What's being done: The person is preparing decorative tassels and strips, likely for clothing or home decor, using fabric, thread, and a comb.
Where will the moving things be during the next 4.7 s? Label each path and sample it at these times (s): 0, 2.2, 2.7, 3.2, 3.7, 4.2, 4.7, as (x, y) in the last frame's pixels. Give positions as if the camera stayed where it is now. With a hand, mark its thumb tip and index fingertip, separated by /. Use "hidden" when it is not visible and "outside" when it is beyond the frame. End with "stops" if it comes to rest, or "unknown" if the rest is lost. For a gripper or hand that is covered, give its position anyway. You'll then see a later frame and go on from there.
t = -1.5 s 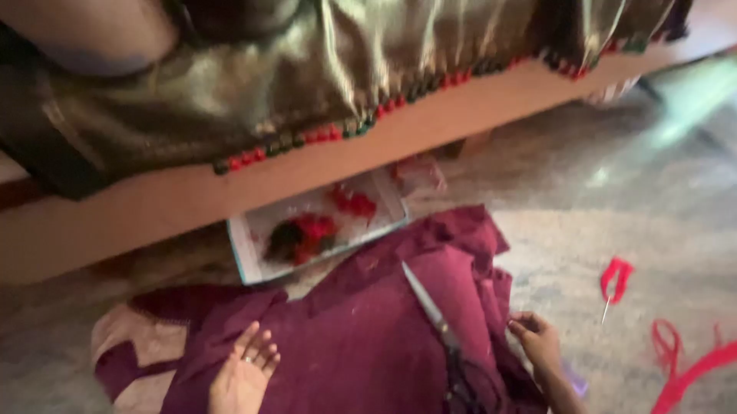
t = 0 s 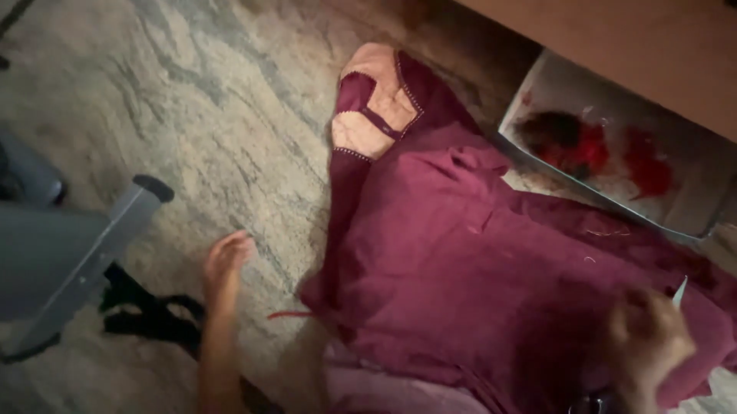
thick dark green thread bundle: (150, 315) (247, 191) (485, 197) (503, 215) (503, 229) (495, 245) (502, 245)
left hand: (241, 249)/(241, 237) (254, 200)/(257, 184) (512, 231)/(534, 202) (545, 265)/(587, 230) (576, 257)/(611, 232) (636, 271)/(631, 248) (626, 253)/(623, 242)
right hand: (626, 296)/(631, 297) (550, 295)/(553, 281) (534, 275)/(543, 260) (558, 268)/(572, 250) (583, 277)/(600, 251) (613, 276)/(617, 258) (644, 275)/(665, 259)

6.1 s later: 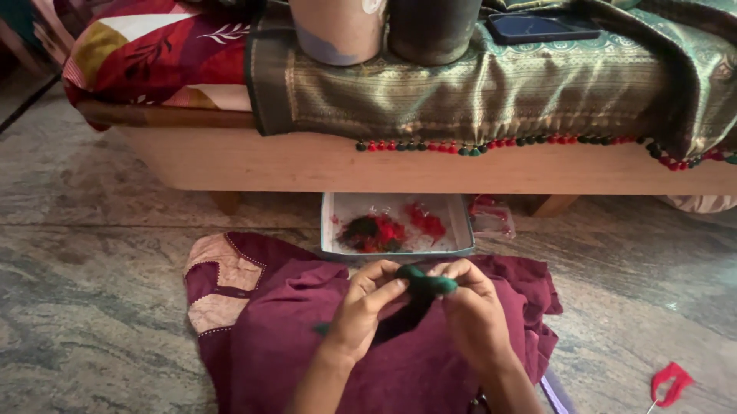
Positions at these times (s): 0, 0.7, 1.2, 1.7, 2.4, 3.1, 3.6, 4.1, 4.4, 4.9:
thick dark green thread bundle: (417, 293) (405, 302) (322, 291) (406, 264) (373, 229) (365, 207) (356, 204) (348, 199) stops
left hand: (401, 281)/(406, 276) (415, 270)/(419, 269) (234, 277)/(243, 258) (379, 288)/(404, 275) (340, 162)/(390, 152) (402, 197)/(437, 194) (391, 190)/(417, 178) (383, 184)/(396, 159) (381, 189)/(403, 176) (375, 188)/(393, 176)
right hand: (449, 289)/(448, 278) (420, 297)/(389, 283) (417, 291)/(421, 308) (405, 224)/(414, 242) (420, 281)/(419, 301) (398, 249)/(396, 241) (401, 242)/(394, 238) (398, 228)/(384, 216) (389, 239)/(387, 237) (398, 234)/(387, 235)

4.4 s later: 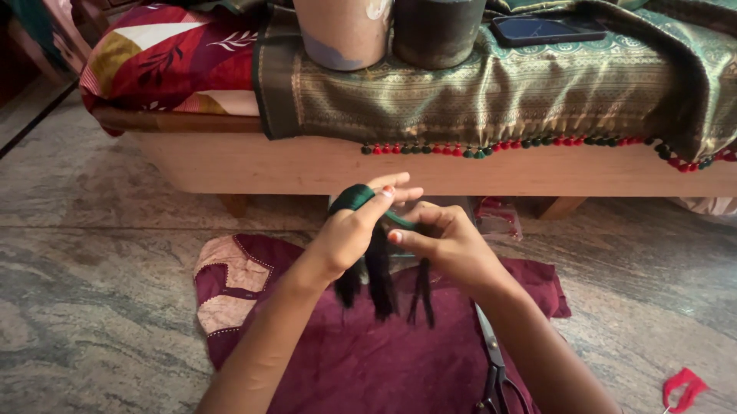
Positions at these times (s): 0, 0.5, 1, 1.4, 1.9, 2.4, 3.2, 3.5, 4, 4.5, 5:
thick dark green thread bundle: (351, 200) (350, 197) (342, 202) (340, 201) (337, 202) (339, 212) (328, 250) (311, 248) (322, 249) (356, 276) (331, 264)
thin green thread strand: hidden hidden hidden hidden hidden (404, 286) (389, 267) (387, 282) (403, 305) (385, 317) (375, 296)
left hand: (385, 189)/(407, 177) (379, 188)/(397, 177) (374, 185)/(393, 173) (372, 184)/(389, 171) (371, 183)/(387, 168) (377, 194)/(408, 222) (364, 215)/(373, 208) (327, 203)/(347, 202) (347, 208)/(361, 210) (398, 245)/(402, 247) (353, 226)/(365, 237)
right hand: (393, 238)/(391, 237) (401, 233)/(391, 234) (405, 243)/(391, 239) (403, 240)/(395, 239) (400, 244)/(395, 242) (434, 377)/(421, 366) (403, 288)/(391, 289) (415, 314)/(406, 314) (438, 340)/(430, 342) (393, 293)/(375, 290) (382, 306)/(367, 309)

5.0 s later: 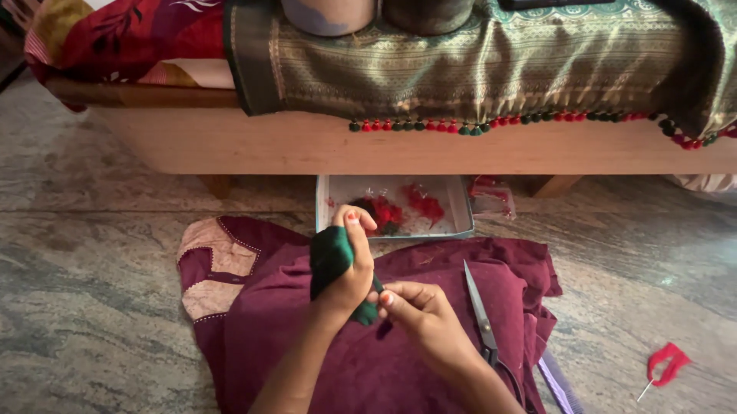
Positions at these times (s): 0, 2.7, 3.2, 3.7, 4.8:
thick dark green thread bundle: (330, 255) hidden (304, 287) (334, 216) (318, 203)
thin green thread strand: (379, 290) (630, 306) (630, 321) stops
right hand: (385, 297)/(369, 300) (567, 323)/(574, 320) (482, 247)/(482, 238) (375, 245)/(377, 236) (385, 235)/(371, 232)

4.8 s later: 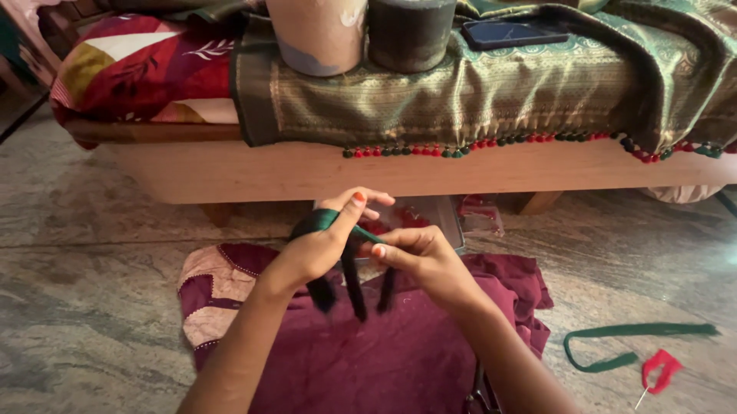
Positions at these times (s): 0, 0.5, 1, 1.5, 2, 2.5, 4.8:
thick dark green thread bundle: (316, 224) (292, 234) (255, 233) (278, 247) (337, 289) (332, 277) hidden
thin green thread strand: (371, 238) (364, 252) (356, 268) (369, 278) (373, 278) (380, 278) (681, 273)
left hand: (359, 194)/(388, 207) (325, 192)/(349, 212) (260, 168)/(277, 171) (290, 184)/(302, 186) (365, 235)/(368, 238) (346, 220)/(362, 222) unknown
right hand: (377, 252)/(364, 249) (397, 275)/(385, 279) (412, 310)/(404, 315) (424, 320)/(421, 320) (379, 289)/(367, 267) (384, 290)/(376, 300) (634, 260)/(636, 269)

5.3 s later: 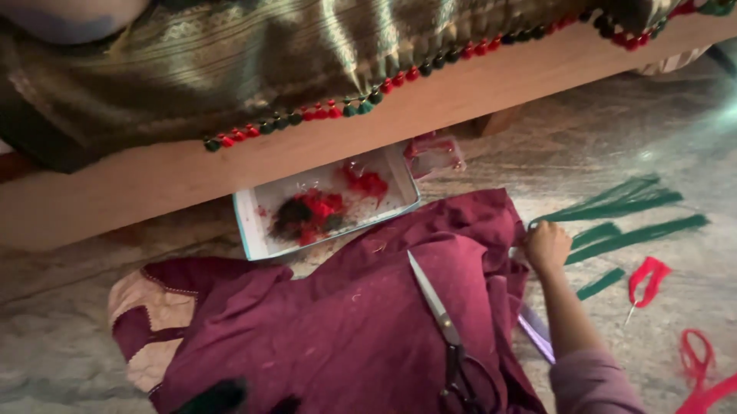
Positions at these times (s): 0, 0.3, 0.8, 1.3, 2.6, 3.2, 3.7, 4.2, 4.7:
thick dark green thread bundle: hidden hidden outside (168, 374) (287, 373) outside (302, 413) outside outside
thin green thread strand: (593, 208) (592, 204) (565, 248) stops
right hand: (529, 231)/(536, 232) (544, 217)/(549, 217) (346, 291)/(341, 283) (241, 372)/(226, 331) (315, 318)/(329, 329) (327, 397)/(332, 392) (316, 391)/(329, 373) outside/(292, 413) outside

